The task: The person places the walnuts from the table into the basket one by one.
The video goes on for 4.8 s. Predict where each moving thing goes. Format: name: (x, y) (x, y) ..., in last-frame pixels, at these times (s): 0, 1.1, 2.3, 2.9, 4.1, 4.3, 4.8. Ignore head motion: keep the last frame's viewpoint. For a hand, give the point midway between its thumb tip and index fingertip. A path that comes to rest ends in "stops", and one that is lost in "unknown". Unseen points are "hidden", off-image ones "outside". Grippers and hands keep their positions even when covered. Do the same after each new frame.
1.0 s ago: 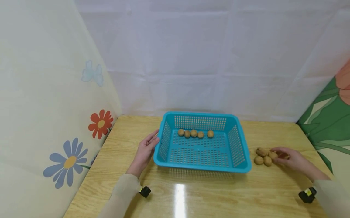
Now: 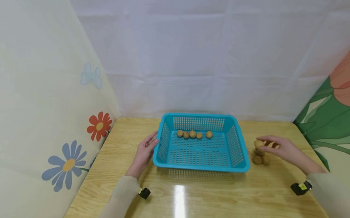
brown walnut: (259, 144) (206, 131) (181, 142) stops
right hand: (252, 143) (199, 132) (174, 142) (182, 135) (238, 140) (247, 141) (253, 150)

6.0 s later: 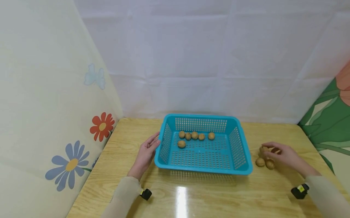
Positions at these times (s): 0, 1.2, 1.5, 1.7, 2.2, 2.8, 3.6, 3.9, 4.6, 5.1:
brown walnut: (264, 151) (241, 135) (225, 131) (215, 132) (195, 137) (190, 145) stops
right hand: (258, 150) (234, 134) (218, 132) (208, 132) (187, 138) (182, 145) (197, 135) (216, 135) (249, 146) (263, 160)

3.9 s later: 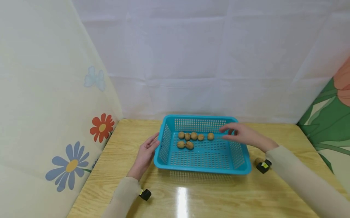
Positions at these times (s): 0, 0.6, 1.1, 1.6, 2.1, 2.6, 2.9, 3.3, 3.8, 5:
brown walnut: (269, 164) (269, 164) (269, 164) (269, 163) (268, 160) (261, 145) (251, 138) (228, 130) (207, 129) (197, 148)
right hand: (215, 135) (248, 146) (262, 159) (263, 164) (263, 160) (255, 145) (246, 139) (222, 131) (201, 130) (192, 144)

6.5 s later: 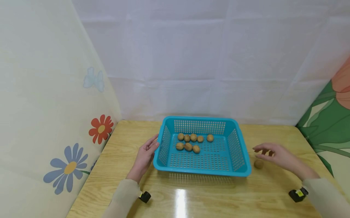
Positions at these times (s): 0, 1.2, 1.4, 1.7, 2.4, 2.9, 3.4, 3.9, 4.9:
brown walnut: (259, 164) (258, 163) (260, 160) (262, 153) (239, 135) (215, 134) (204, 144) (203, 149) (204, 149)
right hand: (249, 152) (251, 162) (254, 160) (255, 152) (233, 136) (209, 135) (196, 143) (196, 149) unknown

